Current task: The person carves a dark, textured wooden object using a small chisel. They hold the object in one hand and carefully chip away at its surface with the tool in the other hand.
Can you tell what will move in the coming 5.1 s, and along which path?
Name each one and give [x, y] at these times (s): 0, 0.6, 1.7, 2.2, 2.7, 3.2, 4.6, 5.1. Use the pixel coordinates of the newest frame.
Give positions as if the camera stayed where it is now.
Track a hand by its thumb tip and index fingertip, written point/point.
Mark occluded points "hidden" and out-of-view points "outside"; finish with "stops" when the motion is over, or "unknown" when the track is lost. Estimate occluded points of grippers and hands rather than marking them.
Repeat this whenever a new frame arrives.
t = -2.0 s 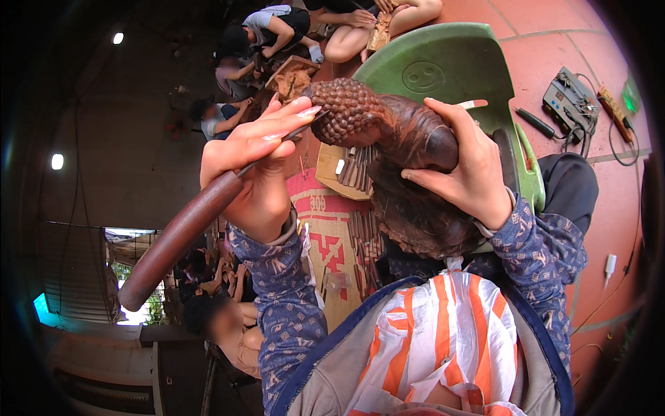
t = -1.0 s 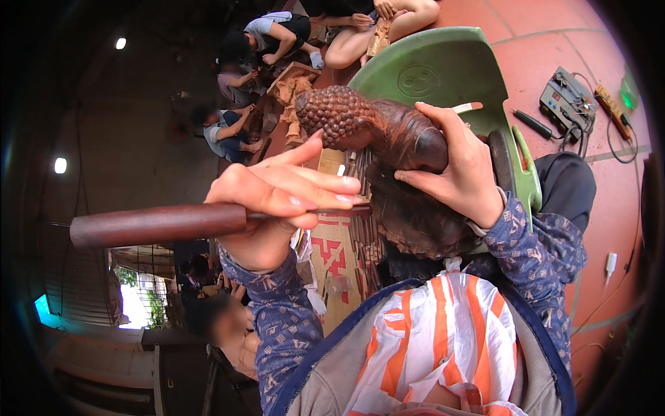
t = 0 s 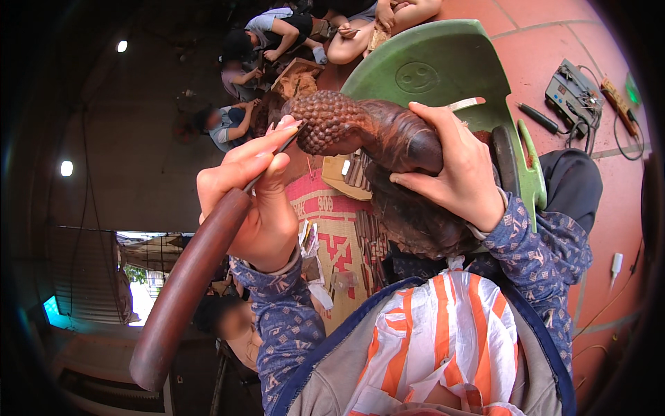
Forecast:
wooden-handled chisel: [229, 213] [218, 196] [193, 131] [146, 181] [433, 299] [421, 230] [397, 237] [391, 234]
left hand: [284, 145]/[256, 154] [286, 136]/[269, 142] [272, 116]/[261, 115] [218, 181]/[205, 162] [358, 278]/[362, 269] [344, 213]/[272, 83] [360, 183]/[341, 84] [349, 191]/[342, 81]
right hand: [408, 173]/[415, 105] [408, 175]/[415, 106] [404, 177]/[412, 108] [404, 177]/[411, 107] [413, 340]/[395, 289] [395, 288]/[384, 246] [354, 280]/[386, 257] [348, 296]/[379, 256]

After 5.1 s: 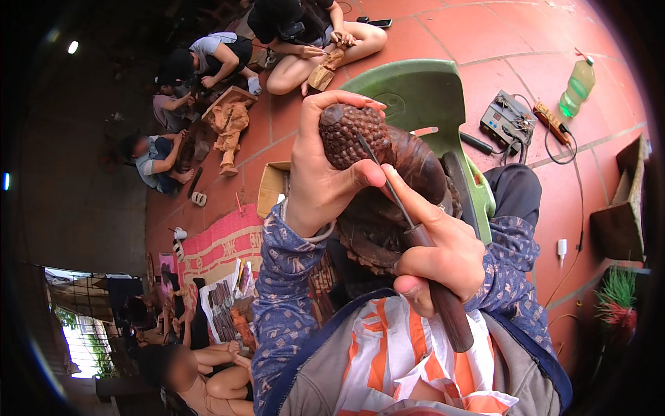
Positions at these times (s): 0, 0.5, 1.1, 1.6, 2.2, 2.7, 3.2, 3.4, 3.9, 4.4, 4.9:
wooden-handled chisel: [419, 239] [454, 209] [461, 200] [465, 200] [487, 187] [471, 166] [478, 130] [475, 123] [531, 64] [466, 171] [457, 175]
left hand: [388, 198]/[354, 97] [403, 189]/[352, 106] [400, 178]/[347, 105] unknown
right hand: [389, 310]/[403, 265] [486, 250]/[442, 228] [480, 207]/[449, 216] [481, 209]/[458, 219] [507, 231]/[471, 202] [476, 184]/[441, 168] [477, 144]/[441, 141] [473, 139]/[441, 142] [550, 89]/[499, 69] [465, 218]/[453, 190] [452, 212]/[435, 186]

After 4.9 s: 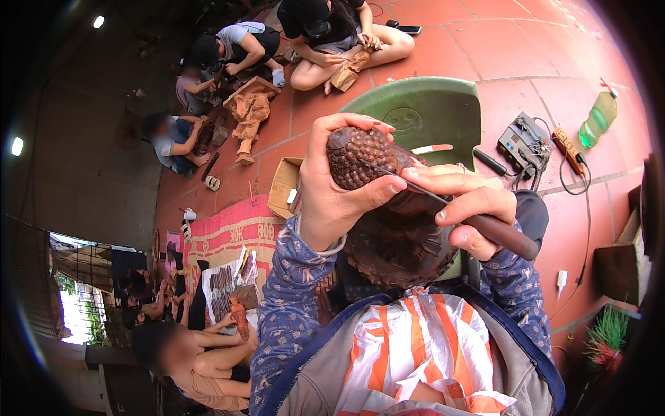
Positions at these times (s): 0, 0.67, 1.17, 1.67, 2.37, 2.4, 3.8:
wooden-handled chisel: [460, 211] [465, 191] [463, 201] [468, 187] [471, 156] [471, 159] [431, 234]
left hand: [408, 183]/[364, 122] [414, 185]/[366, 124] [412, 176]/[365, 124] [414, 180]/[367, 126] [408, 171]/[366, 124] [410, 172]/[367, 124] [405, 203]/[368, 125]
right hand: [449, 246]/[437, 219] [487, 214]/[453, 198] [465, 230]/[441, 204] [484, 211]/[451, 194] [494, 160]/[453, 166] [496, 162]/[454, 168] [411, 266]/[423, 249]

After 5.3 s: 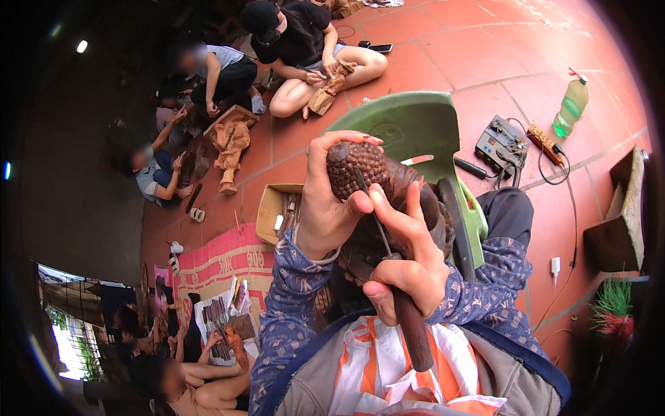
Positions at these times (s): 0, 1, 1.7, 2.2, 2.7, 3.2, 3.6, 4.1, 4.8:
wooden-handled chisel: [395, 264] [422, 250] [410, 266] [433, 233] [432, 226] [428, 224] [426, 226] [434, 224] [439, 226]
left hand: [376, 210]/[355, 131] [390, 215]/[358, 135] [383, 222]/[356, 137] [397, 224]/[352, 136] [399, 217]/[350, 140] [398, 214]/[348, 139] unknown
right hand: [363, 290]/[377, 271] [399, 282]/[399, 255] [370, 293]/[391, 264] [422, 255]/[416, 241] [424, 272]/[406, 241] [420, 268]/[418, 236] [415, 266]/[417, 234] [421, 249]/[425, 236] [423, 250]/[430, 236]

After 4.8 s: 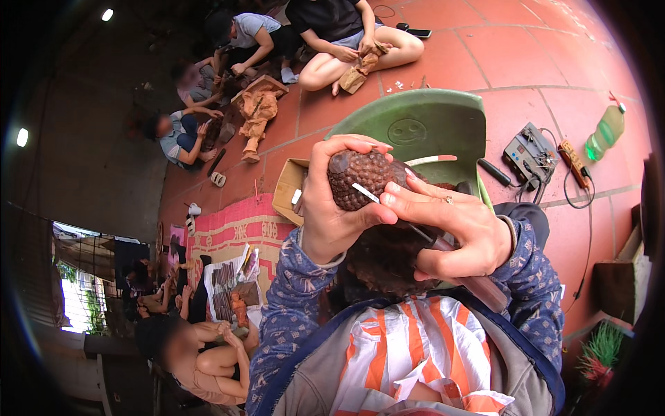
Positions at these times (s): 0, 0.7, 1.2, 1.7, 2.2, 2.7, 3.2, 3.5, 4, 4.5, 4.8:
wooden-handled chisel: [441, 246] [448, 237] [524, 230] [446, 247] [446, 245] [443, 250] [441, 256] [441, 257] [424, 276] [413, 269] [407, 270]
left hand: [403, 225]/[363, 145] [402, 213]/[363, 142] [407, 213]/[362, 145] [342, 220]/[360, 125] [391, 217]/[366, 133] [388, 223]/[366, 139] [390, 226]/[367, 138] [392, 228]/[369, 140] [391, 215]/[367, 140] [381, 243]/[368, 138] [380, 242]/[367, 134]
right hand: [421, 266]/[428, 256] [435, 254]/[433, 246] [474, 300]/[471, 246] [438, 300]/[420, 258] [420, 282]/[424, 261] [421, 287]/[429, 262] [412, 293]/[427, 263] [414, 291]/[430, 265] [379, 300]/[410, 273] [391, 280]/[389, 266] [390, 281]/[388, 264]

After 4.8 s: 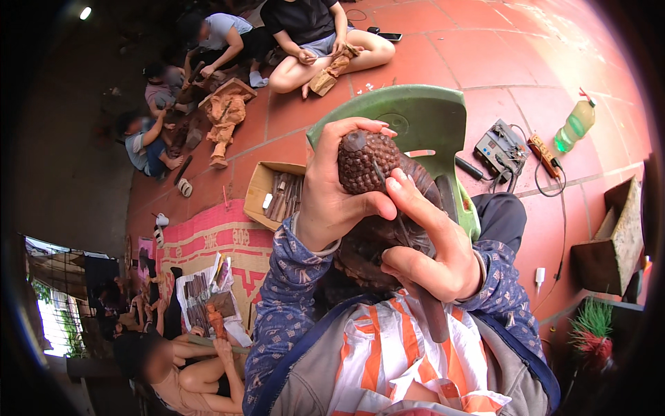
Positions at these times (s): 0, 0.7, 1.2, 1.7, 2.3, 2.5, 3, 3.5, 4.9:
wooden-handled chisel: [412, 255] [409, 254] [406, 262] [385, 267] [458, 233] [447, 226] [452, 221] [500, 199] [471, 192]
dark wooden Buddha statue: [387, 215] [387, 214] [387, 215] [396, 214] [397, 214] [393, 213] [394, 210] [404, 212] [397, 217]
left hand: [393, 223]/[366, 121] [398, 220]/[367, 125] [397, 222]/[368, 126] [398, 170]/[365, 124] [398, 231]/[365, 124] [405, 210]/[360, 124] [407, 202]/[361, 127] [411, 218]/[359, 126] [417, 185]/[363, 109]
right hand: [394, 270]/[393, 251] [390, 272]/[394, 250] [375, 279]/[390, 262] [341, 277]/[373, 255] [460, 263]/[438, 241] [442, 252]/[425, 238] [429, 241]/[433, 231] [492, 232]/[491, 187] [417, 182]/[438, 173]

